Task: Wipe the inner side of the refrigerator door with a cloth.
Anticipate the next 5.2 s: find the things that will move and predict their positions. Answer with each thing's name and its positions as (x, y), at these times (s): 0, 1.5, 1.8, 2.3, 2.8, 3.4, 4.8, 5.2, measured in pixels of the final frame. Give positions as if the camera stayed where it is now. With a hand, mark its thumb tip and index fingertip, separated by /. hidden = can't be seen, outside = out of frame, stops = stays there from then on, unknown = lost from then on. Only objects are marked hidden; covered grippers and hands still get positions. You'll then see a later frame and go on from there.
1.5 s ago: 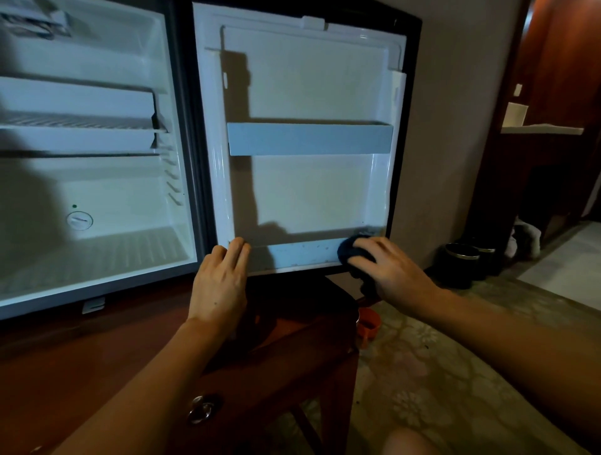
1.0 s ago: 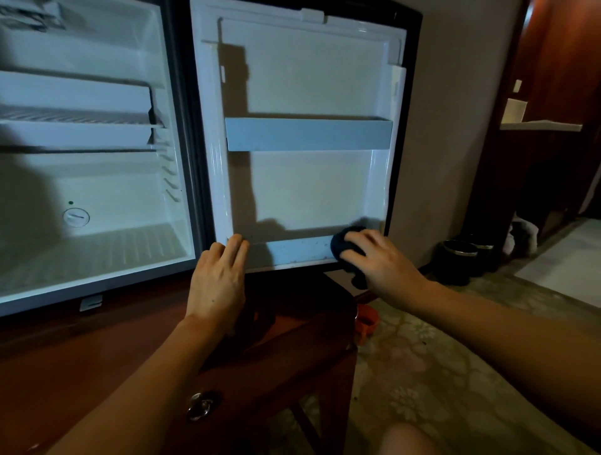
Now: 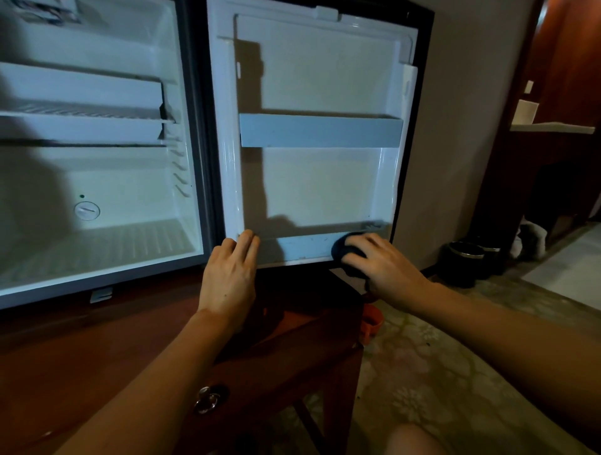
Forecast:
dark cloth: (348, 252) (329, 251) (322, 251) (327, 243) (324, 244) (325, 245) (307, 259) (298, 259)
left hand: (235, 280)/(246, 242) (253, 275)/(249, 237) (238, 177)/(216, 174) (251, 189)/(231, 170) (253, 190)/(236, 169) (251, 189)/(235, 172) stops
right hand: (371, 273)/(348, 258) (346, 270)/(327, 260) (348, 279)/(327, 261) (348, 272)/(332, 251) (341, 271)/(323, 254) (342, 276)/(327, 254) (334, 296)/(308, 273) (324, 290)/(298, 274)

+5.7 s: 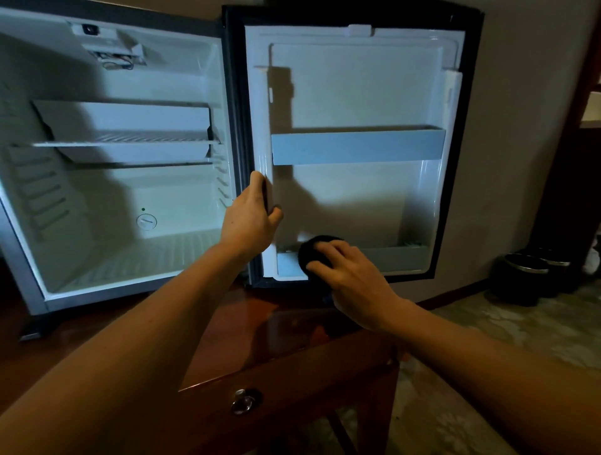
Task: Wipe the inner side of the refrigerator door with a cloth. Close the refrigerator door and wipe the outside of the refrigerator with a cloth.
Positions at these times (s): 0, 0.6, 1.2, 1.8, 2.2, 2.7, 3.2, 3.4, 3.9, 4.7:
dark cloth: (315, 255) (273, 268) (383, 265) (437, 233) (465, 176) (486, 150) (587, 142) outside (420, 113) (112, 115)
mini refrigerator door: (353, 151) (354, 151) (349, 154) (343, 160) (350, 164) (358, 170) (389, 174) (402, 173) (314, 169) (108, 197)
left hand: (281, 204)/(268, 191) (278, 204)/(266, 187) (279, 203)/(268, 187) (306, 194)/(299, 165) (420, 167)/(426, 111) (467, 140)/(451, 77) (477, 82)/outside (521, 106)/outside (425, 9)/outside (53, 67)/outside
right hand: (335, 297)/(315, 271) (289, 290)/(271, 283) (412, 298)/(385, 275) (435, 239)/(434, 198) (455, 182)/(465, 159) (496, 137)/(511, 91) (579, 125)/(584, 7) (565, 146)/outside (402, 136)/outside (128, 146)/outside

